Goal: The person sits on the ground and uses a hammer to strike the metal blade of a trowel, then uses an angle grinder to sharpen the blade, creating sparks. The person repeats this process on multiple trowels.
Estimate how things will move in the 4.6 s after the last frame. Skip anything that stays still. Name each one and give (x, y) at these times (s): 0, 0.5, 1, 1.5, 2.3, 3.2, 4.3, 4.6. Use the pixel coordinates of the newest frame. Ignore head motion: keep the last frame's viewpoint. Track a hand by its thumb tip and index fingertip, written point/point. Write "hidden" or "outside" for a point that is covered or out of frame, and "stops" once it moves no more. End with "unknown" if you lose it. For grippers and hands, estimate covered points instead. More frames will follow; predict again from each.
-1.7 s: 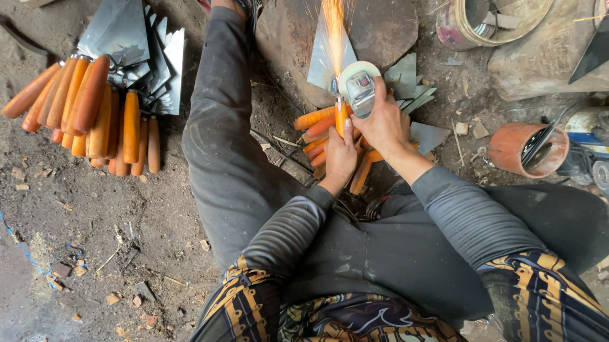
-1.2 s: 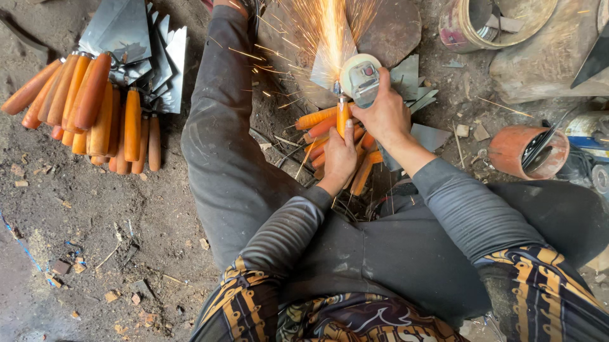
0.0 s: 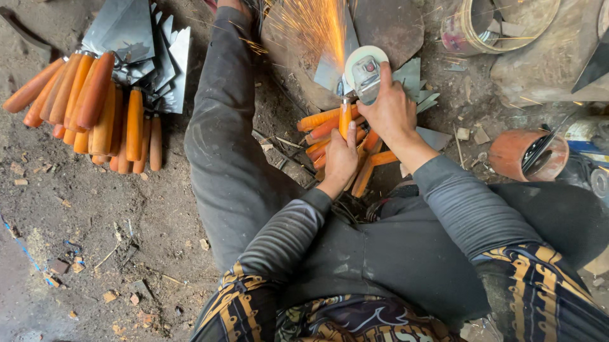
pointed steel trowel with orange wooden handle: (336, 81) (338, 79) (335, 80) (334, 76) (333, 79) (334, 76) (320, 88) (328, 83)
angle grinder with white disc: (367, 80) (374, 79) (365, 94) (365, 90) (366, 87) (396, 76) (376, 84) (363, 86)
left hand: (352, 124)/(344, 135) (352, 125)/(344, 136) (351, 123)/(342, 134) (350, 123)/(341, 132) (349, 122)/(341, 135) (345, 117)/(333, 121) outside outside
right hand: (358, 106)/(383, 62) (362, 108)/(387, 65) (361, 114)/(385, 71) (355, 117)/(382, 75) (363, 106)/(391, 62) (378, 94)/(415, 60) (362, 111)/(395, 65) (356, 113)/(379, 66)

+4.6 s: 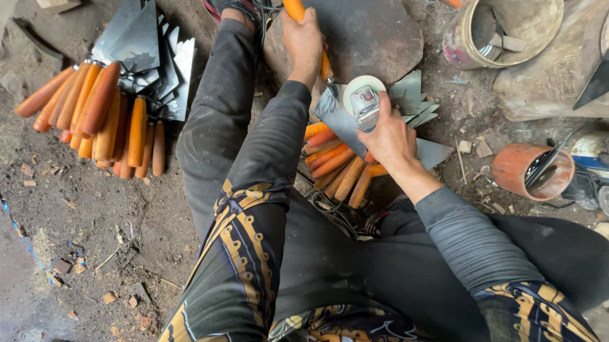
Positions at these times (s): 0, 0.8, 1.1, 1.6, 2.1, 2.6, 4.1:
pointed steel trowel with orange wooden handle: (333, 102) (335, 109) (338, 110) (338, 110) (339, 106) (338, 108) (338, 113)
angle grinder with white disc: (367, 107) (365, 108) (367, 97) (367, 95) (372, 98) (369, 102) (365, 97)
left hand: (312, 9)/(301, 10) (329, 8)/(316, 8) (337, 3)/(319, 5) (339, 3)/(320, 2) (325, 2)/outside (323, 6)/(309, 6) (329, 14)/(310, 8)
right hand: (359, 133)/(384, 90) (357, 132)/(381, 88) (357, 122)/(382, 79) (358, 118)/(384, 74) (362, 125)/(389, 81) (361, 127)/(386, 84) (355, 119)/(382, 79)

